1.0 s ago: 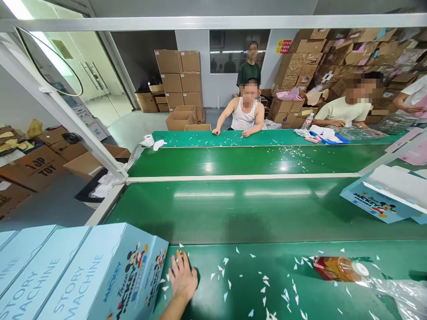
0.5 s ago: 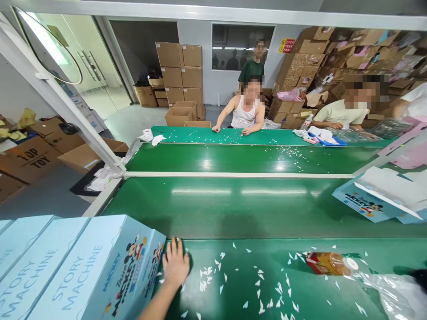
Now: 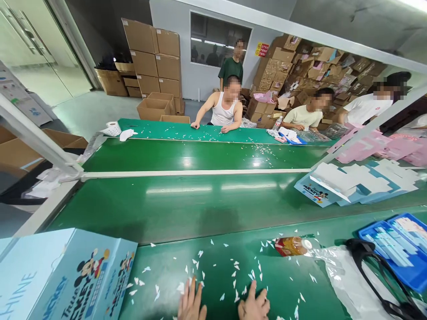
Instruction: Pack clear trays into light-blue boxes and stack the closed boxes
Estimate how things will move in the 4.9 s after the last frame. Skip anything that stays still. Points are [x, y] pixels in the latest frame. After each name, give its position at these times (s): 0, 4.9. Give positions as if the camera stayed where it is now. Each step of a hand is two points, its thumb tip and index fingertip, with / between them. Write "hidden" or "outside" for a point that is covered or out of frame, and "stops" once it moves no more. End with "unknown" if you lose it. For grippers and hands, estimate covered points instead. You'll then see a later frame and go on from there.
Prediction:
light-blue Story Machine box: [322, 185] outside
left hand: [199, 301]/[198, 280] outside

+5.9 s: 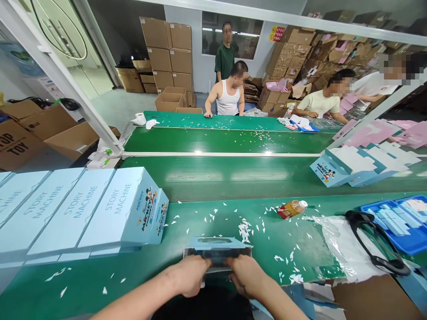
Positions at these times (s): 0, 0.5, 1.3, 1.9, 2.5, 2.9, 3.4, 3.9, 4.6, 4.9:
left hand: [198, 282]/[207, 272] [187, 271]/[188, 252] [197, 282]/[202, 278] [194, 249]/[189, 241] [185, 271]/[203, 247] [205, 267]/[209, 244] [205, 263]/[210, 243] [201, 264]/[212, 246] [198, 266]/[213, 250] [197, 268]/[214, 251]
right hand: [234, 275]/[229, 266] [245, 266]/[251, 243] [238, 274]/[236, 268] [238, 245]/[245, 237] [245, 258]/[238, 247] [238, 266]/[229, 252] [213, 264]/[207, 259] [254, 231]/[252, 217] [240, 266]/[229, 257] [241, 266]/[229, 258]

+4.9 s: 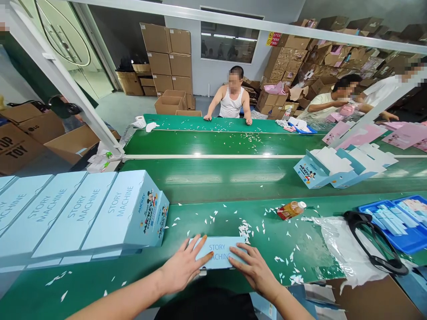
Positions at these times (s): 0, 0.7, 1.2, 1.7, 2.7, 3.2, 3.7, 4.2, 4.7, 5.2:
light-blue Story Machine box: [220, 252] [219, 251] [218, 251] [218, 251] [210, 238] [210, 238] [211, 237] [210, 238] [208, 235] [208, 235]
left hand: [199, 269]/[215, 252] [198, 269]/[215, 253] [194, 269]/[214, 252] [194, 269]/[214, 251] [198, 263]/[203, 243] [200, 262]/[203, 239] [199, 263]/[204, 237] [196, 267]/[204, 237] [205, 261]/[202, 234] [208, 264]/[203, 236]
right hand: [242, 267]/[230, 259] [241, 265]/[230, 257] [241, 262]/[228, 256] [240, 263]/[227, 255] [236, 240]/[231, 245] [223, 231]/[222, 248] unknown

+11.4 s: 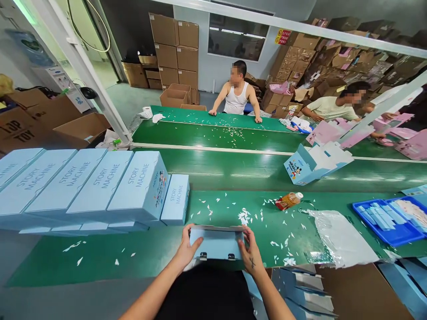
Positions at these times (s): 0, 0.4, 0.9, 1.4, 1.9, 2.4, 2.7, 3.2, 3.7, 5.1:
light-blue Story Machine box: [216, 244] [220, 236] [220, 233] [222, 241] [222, 230] [220, 231] [221, 235] stops
left hand: [201, 237]/[193, 226] [203, 230]/[202, 222] [202, 233]/[194, 217] [186, 267]/[200, 259] [199, 251]/[207, 237] [200, 228]/[200, 220] [192, 242]/[207, 229] [209, 245]/[213, 225] [208, 244]/[213, 226] [201, 248]/[216, 233]
right hand: [241, 239]/[244, 228] [240, 229]/[242, 218] [243, 227]/[248, 213] [256, 267]/[246, 257] [243, 244]/[240, 239] [245, 226]/[242, 220] [249, 239]/[239, 232] [238, 241]/[232, 238] [212, 242]/[208, 243] [242, 244]/[230, 238]

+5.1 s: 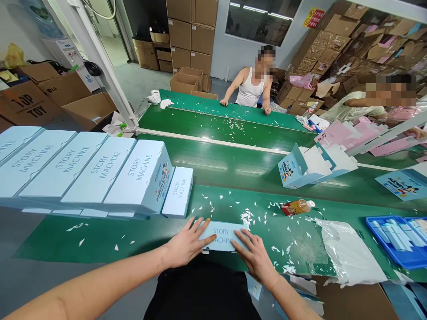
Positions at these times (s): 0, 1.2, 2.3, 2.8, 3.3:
light-blue Story Machine box: [223, 236] [220, 237] hidden hidden [221, 218]

